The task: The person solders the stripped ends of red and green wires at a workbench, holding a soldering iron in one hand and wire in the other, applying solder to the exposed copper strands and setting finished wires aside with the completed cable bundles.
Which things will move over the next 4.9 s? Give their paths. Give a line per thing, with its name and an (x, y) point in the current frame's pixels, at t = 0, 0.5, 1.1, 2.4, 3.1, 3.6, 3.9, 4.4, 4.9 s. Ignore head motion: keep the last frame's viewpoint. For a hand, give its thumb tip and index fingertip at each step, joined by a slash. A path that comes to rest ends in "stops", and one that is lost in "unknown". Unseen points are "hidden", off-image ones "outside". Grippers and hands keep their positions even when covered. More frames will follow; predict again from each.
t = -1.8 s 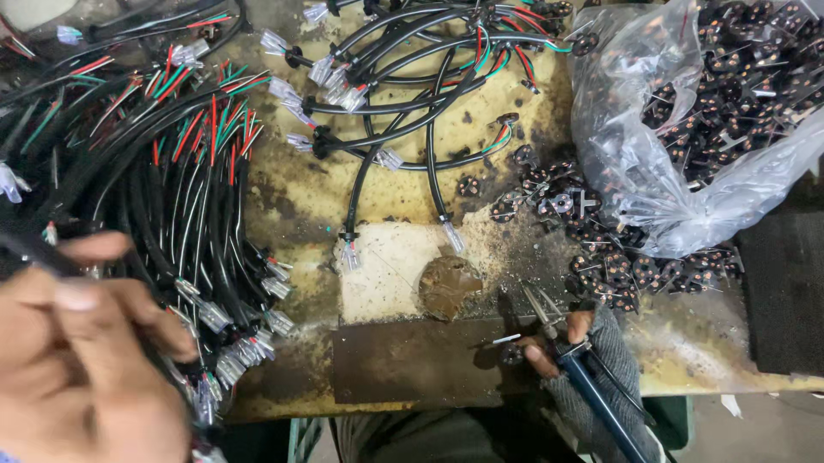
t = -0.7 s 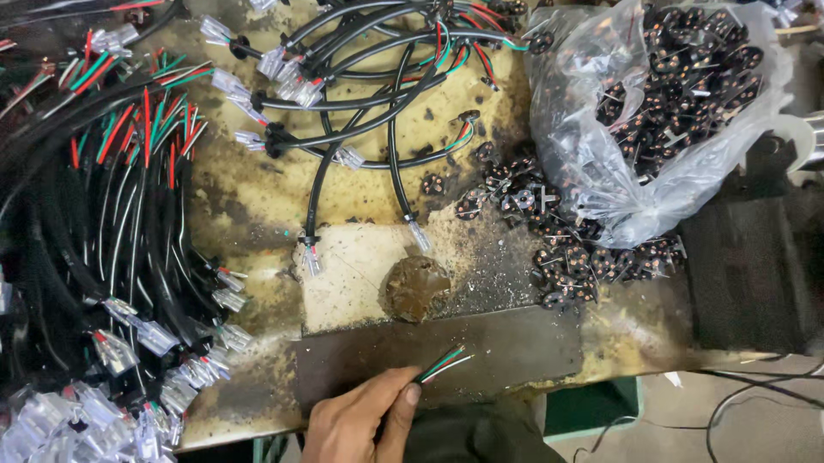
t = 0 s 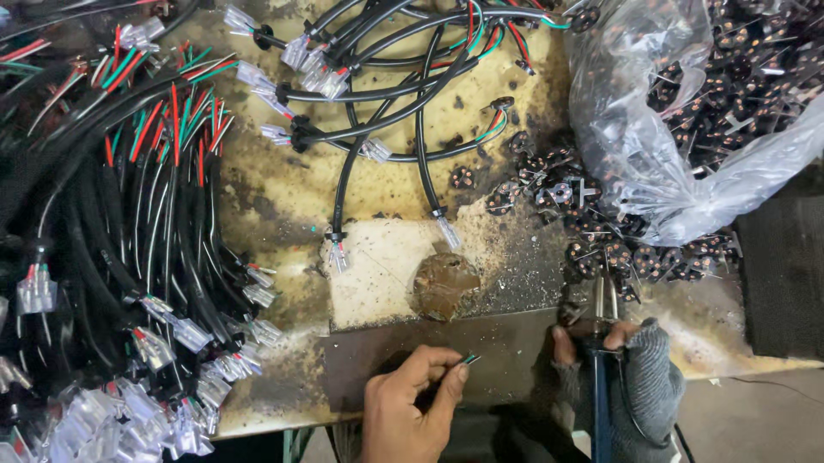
blue-handled soldering iron: (601, 360) (616, 354) (586, 355) (558, 376) (573, 374) (559, 382) (554, 388) (562, 385) (577, 382)
black cable with red, green and white wires: (451, 369) (460, 367) (457, 359) (468, 375) (451, 376) (440, 377) (437, 375) (442, 387) (411, 346)
left hand: (459, 368)/(455, 359) (463, 364)/(461, 360) (461, 357)/(458, 355) (466, 371)/(460, 368) (495, 395)/(486, 386) (469, 361)/(464, 357) (471, 358)/(463, 360) (476, 379)/(466, 371) (431, 337)/(422, 325)
right hand: (604, 335)/(606, 342) (622, 296)/(639, 304) (586, 321)/(587, 316) (505, 371)/(542, 339) (509, 371)/(541, 344) (507, 368)/(546, 345) (510, 372)/(550, 347) (509, 369)/(554, 350) (575, 353)/(537, 359)

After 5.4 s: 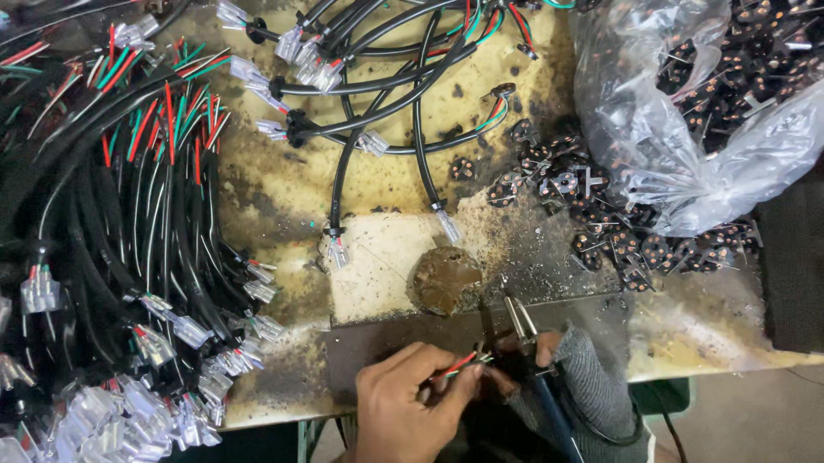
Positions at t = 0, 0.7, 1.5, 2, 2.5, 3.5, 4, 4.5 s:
blue-handled soldering iron: (543, 388) (579, 418) (574, 428) (566, 431) (581, 438) (564, 369) (577, 370) (565, 381)
black cable with red, green and white wires: (434, 378) (462, 368) (468, 374) (470, 376) (473, 377) (465, 367) (489, 362) (421, 343)
small round black contact disc: (489, 352) (503, 357) (503, 359) (501, 360) (500, 359) (497, 349) (478, 345) (457, 341)
left hand: (471, 364)/(454, 368) (490, 362)/(472, 359) (494, 369)/(476, 364) (497, 372)/(478, 367) (497, 370)/(479, 366) (489, 370)/(472, 357) (491, 374)/(485, 364) (445, 326)/(428, 339)
right hand: (573, 333)/(543, 349) (543, 391)/(560, 369) (564, 411)/(569, 417) (569, 422)/(580, 453) (573, 430)/outside (500, 360)/(544, 342) (515, 367)/(561, 342) (533, 370)/(554, 348)

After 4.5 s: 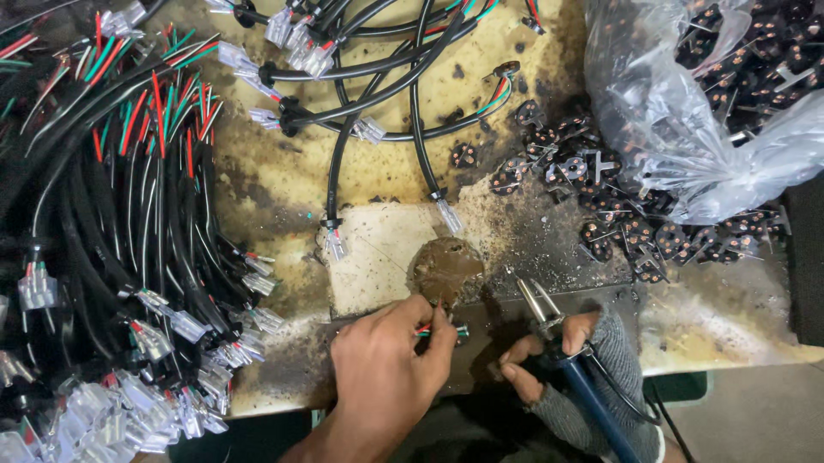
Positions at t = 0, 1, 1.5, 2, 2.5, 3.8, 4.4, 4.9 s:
blue-handled soldering iron: (575, 373) (544, 379) (569, 422) (560, 417) (595, 422) (608, 422) (640, 305) (621, 358)
black cable with red, green and white wires: (424, 336) (468, 348) (466, 371) (475, 371) (474, 370) (475, 367) (472, 360) (476, 353)
small round black contact disc: (461, 333) (483, 348) (496, 350) (501, 350) (499, 350) (499, 347) (497, 342) (499, 336)
left hand: (448, 319)/(431, 332) (475, 365)/(468, 362) (490, 359)/(470, 365) (493, 361)/(472, 366) (493, 359)/(472, 365) stops
right hand: (542, 362)/(565, 340) (553, 341)/(539, 351) (544, 408)/(553, 390) (546, 421)/(557, 398) (564, 410)/(572, 388) (570, 397)/(576, 413) (632, 276)/(638, 266) (604, 318)/(621, 308)

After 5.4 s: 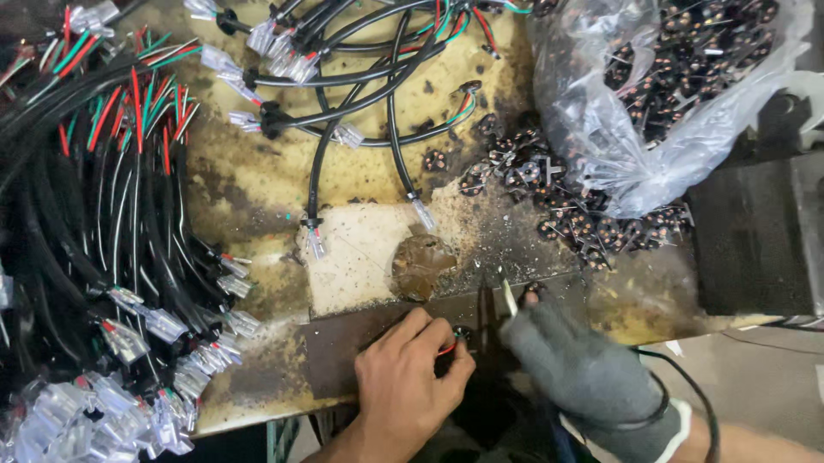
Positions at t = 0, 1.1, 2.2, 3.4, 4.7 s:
blue-handled soldering iron: (534, 354) (523, 350) (561, 345) (549, 348) (519, 365)
black cable with red, green and white wires: (443, 354) (389, 388) (403, 139) stops
black cable with red, green and white wires: hidden hidden (472, 372) (453, 351) (407, 341)
small round black contact disc: (462, 337) (450, 335) (511, 67) stops
left hand: (464, 346)/(442, 352) (411, 380)/(397, 359) (469, 397)/(452, 405) (471, 346)/(457, 344) (435, 325)/(423, 327)
right hand: (542, 327)/(547, 307) (482, 342)/(516, 324) (508, 339)/(552, 311) (495, 339)/(536, 319) (518, 334)/(506, 324)

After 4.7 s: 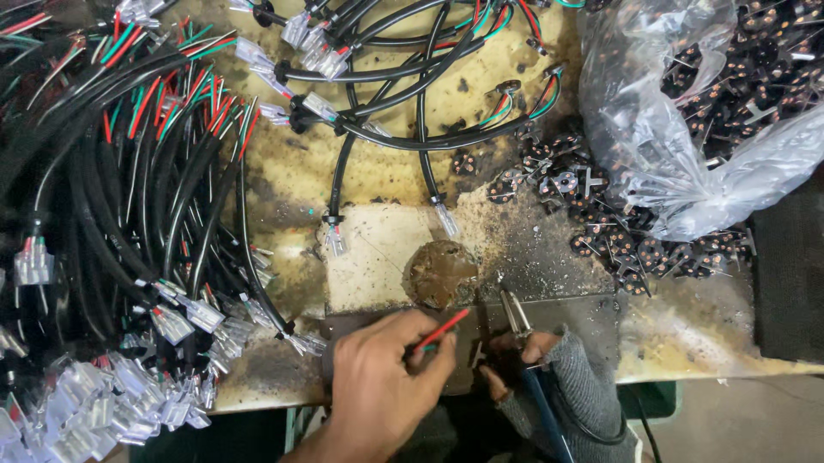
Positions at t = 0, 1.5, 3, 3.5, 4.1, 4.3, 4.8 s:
blue-handled soldering iron: (537, 386) (587, 430) (601, 432) (552, 403) (543, 395) (582, 394) (567, 385)
black cable with red, green and white wires: (418, 350) (467, 367) (472, 365) (473, 362) (473, 363) (476, 358) (483, 360)
left hand: (449, 337)/(436, 337) (492, 365)/(473, 363) (494, 361)/(473, 361) (495, 360)/(475, 361) (495, 358)/(474, 359) (494, 361)/(475, 357) (493, 362)/(489, 346)
right hand: (538, 354)/(527, 340) (570, 387)/(573, 378) (575, 377)/(577, 383) (526, 409)/(537, 391) (544, 417)/(533, 396) (559, 358)/(558, 358) (546, 350)/(554, 344)

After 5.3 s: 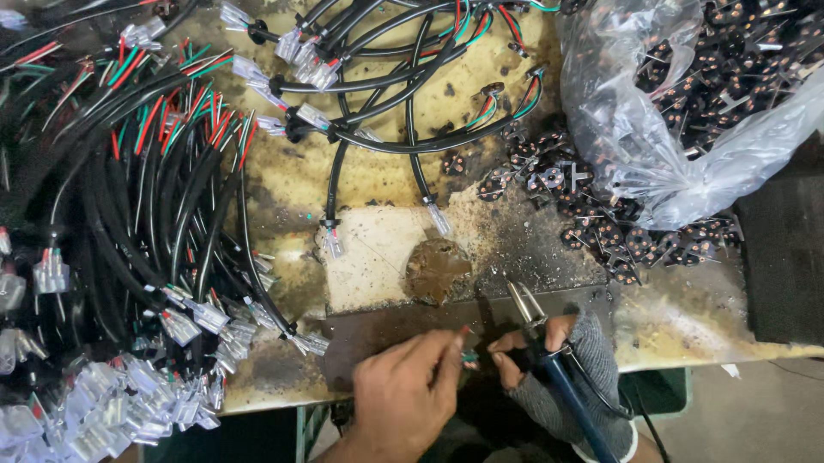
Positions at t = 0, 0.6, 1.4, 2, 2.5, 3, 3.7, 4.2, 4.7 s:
blue-handled soldering iron: (556, 373) (548, 387) (534, 385) (566, 427) (581, 427) (590, 431) (596, 430) (581, 436) (596, 282)
black cable with red, green and white wires: (453, 355) (427, 371) (452, 365) (465, 368) (467, 367) (468, 366) (467, 368) (469, 365) (468, 360)
left hand: (455, 342)/(450, 338) (457, 345)/(445, 356) (469, 368)/(461, 363) (482, 364)/(462, 365) (486, 361)/(467, 365) (484, 360)/(465, 362) (482, 361)/(466, 360) (483, 361)/(467, 358) (483, 356)/(464, 353)
right hand: (529, 352)/(557, 335) (490, 383)/(530, 354) (537, 327)/(515, 353) (536, 404)/(541, 393) (544, 402)/(547, 391) (548, 414)/(555, 413) (562, 386)/(571, 393) (566, 403)/(574, 392) (587, 245)/(583, 240)

